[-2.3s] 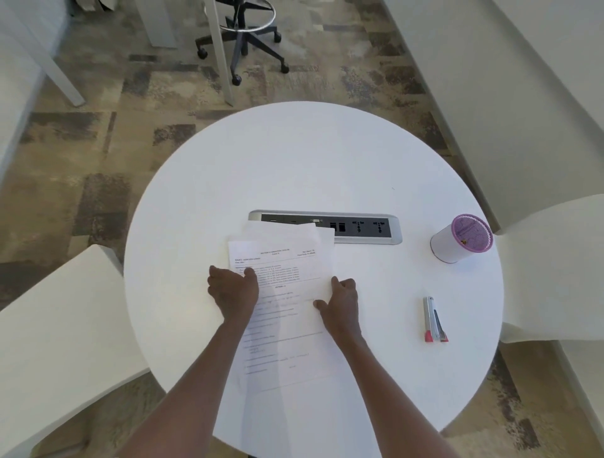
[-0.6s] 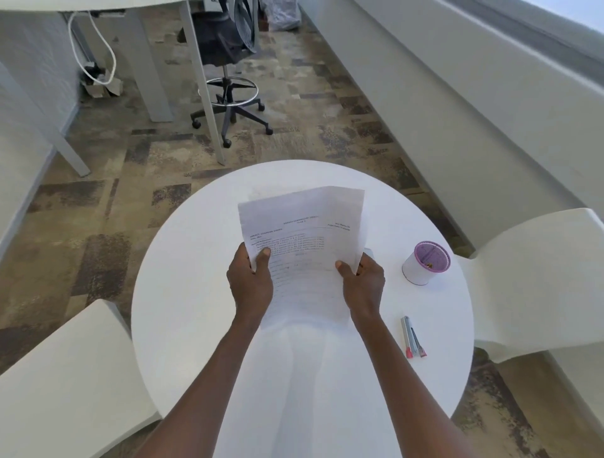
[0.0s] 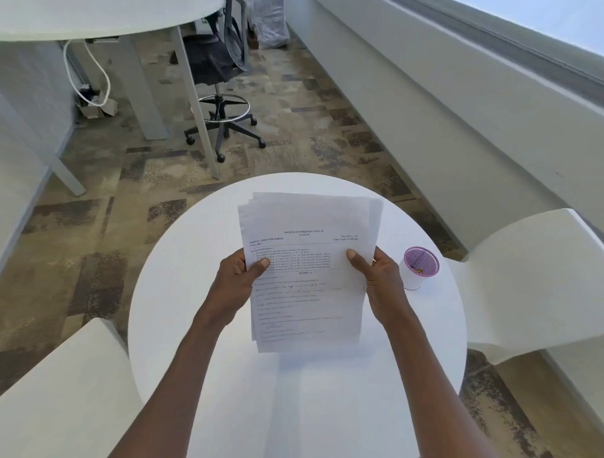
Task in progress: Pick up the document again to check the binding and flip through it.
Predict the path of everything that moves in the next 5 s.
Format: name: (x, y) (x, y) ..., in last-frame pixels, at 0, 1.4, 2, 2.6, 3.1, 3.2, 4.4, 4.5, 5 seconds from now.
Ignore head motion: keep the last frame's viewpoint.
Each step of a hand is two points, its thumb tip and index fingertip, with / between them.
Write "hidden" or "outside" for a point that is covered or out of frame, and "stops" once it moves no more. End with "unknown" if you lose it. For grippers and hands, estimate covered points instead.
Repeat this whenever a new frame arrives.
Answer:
printed white paper document: (308, 272) (303, 274) (305, 286) (309, 274) (290, 263) (282, 253) (309, 267) (311, 262) (310, 287)
left hand: (267, 259)/(274, 249) (267, 260)/(256, 247) (277, 270)/(263, 251) (271, 258)/(270, 252) (252, 255)/(252, 253) (243, 252)/(243, 244) (257, 273)/(255, 273) (259, 274)/(257, 275) (267, 297)/(258, 288)
right hand: (346, 254)/(346, 245) (335, 267)/(340, 257) (329, 276)/(339, 258) (340, 268)/(341, 255) (341, 286)/(353, 288) (347, 288)/(363, 292) (365, 292)/(363, 283) (366, 289)/(363, 280) (346, 308)/(355, 292)

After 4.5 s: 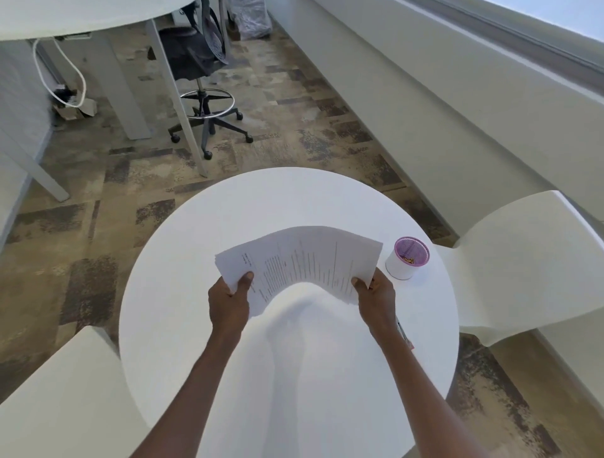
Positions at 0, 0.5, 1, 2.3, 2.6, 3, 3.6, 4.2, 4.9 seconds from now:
printed white paper document: (300, 259) (300, 284) (305, 299) (309, 277) (303, 274) (308, 281) (308, 297) (309, 287) (293, 309)
left hand: (247, 274)/(246, 275) (258, 297)/(248, 289) (262, 301)/(251, 289) (278, 248)/(286, 247) (274, 246)/(200, 207) (284, 265)/(281, 264) (290, 295)/(276, 289) (286, 281)/(279, 277) (294, 283)/(291, 266)
right hand: (356, 283)/(353, 274) (338, 303)/(346, 286) (351, 298)/(356, 283) (327, 272)/(327, 252) (333, 269)/(333, 265) (335, 279)/(337, 267) (332, 300)/(334, 286) (346, 272)/(350, 258) (328, 262)/(322, 253)

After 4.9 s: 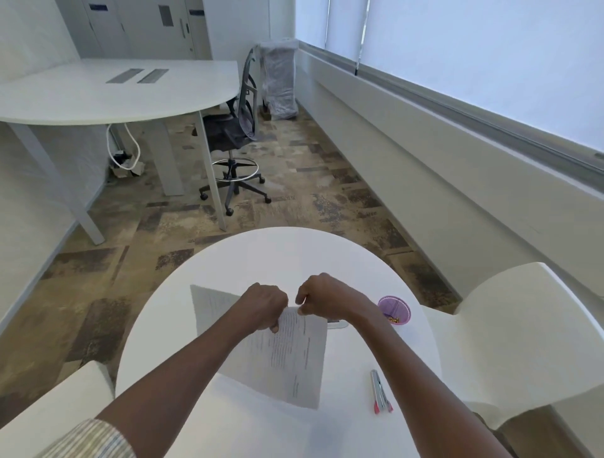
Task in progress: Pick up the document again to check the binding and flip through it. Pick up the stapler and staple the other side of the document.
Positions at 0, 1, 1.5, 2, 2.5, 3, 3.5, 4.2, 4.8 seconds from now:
printed white paper document: (269, 349) (284, 329) (292, 342) (295, 346) (298, 347) (300, 345) (302, 341) (307, 342) (309, 344)
small silver and red stapler: (379, 392) (379, 392) (379, 392) (378, 382) (379, 391) (369, 380) (355, 381) (346, 388) (343, 390)
left hand: (274, 327)/(274, 311) (291, 367)/(270, 361) (304, 389)/(302, 392) (303, 393)/(301, 398) (308, 392)/(306, 394) (311, 382)/(309, 382) (314, 371)/(313, 374) (321, 371)/(321, 372) (323, 372)/(324, 372)
right hand: (301, 307)/(298, 300) (317, 362)/(321, 370) (311, 374)/(308, 380) (358, 395)/(359, 399) (374, 407)/(390, 402) (360, 379)/(369, 380) (348, 361)/(343, 364) (334, 369)/(329, 377) (334, 370)/(328, 382)

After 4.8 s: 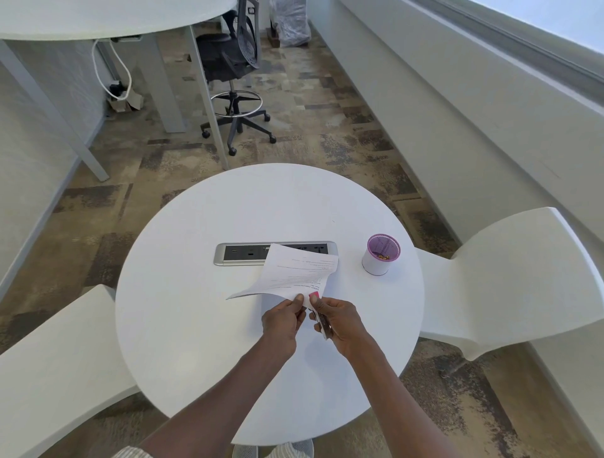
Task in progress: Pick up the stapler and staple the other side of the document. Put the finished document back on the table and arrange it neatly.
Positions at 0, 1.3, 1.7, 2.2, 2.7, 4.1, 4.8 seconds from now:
printed white paper document: (291, 273) (286, 272) (284, 271) (279, 270) (263, 229) (267, 311) (269, 324)
small silver and red stapler: (320, 314) (353, 318) (372, 318) hidden hidden (371, 324) (371, 324)
left hand: (302, 298)/(304, 299) (280, 299)/(278, 305) (281, 305)/(269, 312) (259, 290)/(256, 283) (240, 231)/(246, 222) (226, 318)/(230, 317) (227, 338)/(223, 341)
right hand: (311, 296)/(307, 307) (349, 320)/(351, 316) (369, 321)/(375, 322) (367, 308)/(387, 305) (299, 258)/(320, 226) (308, 332)/(307, 337) (307, 337)/(314, 328)

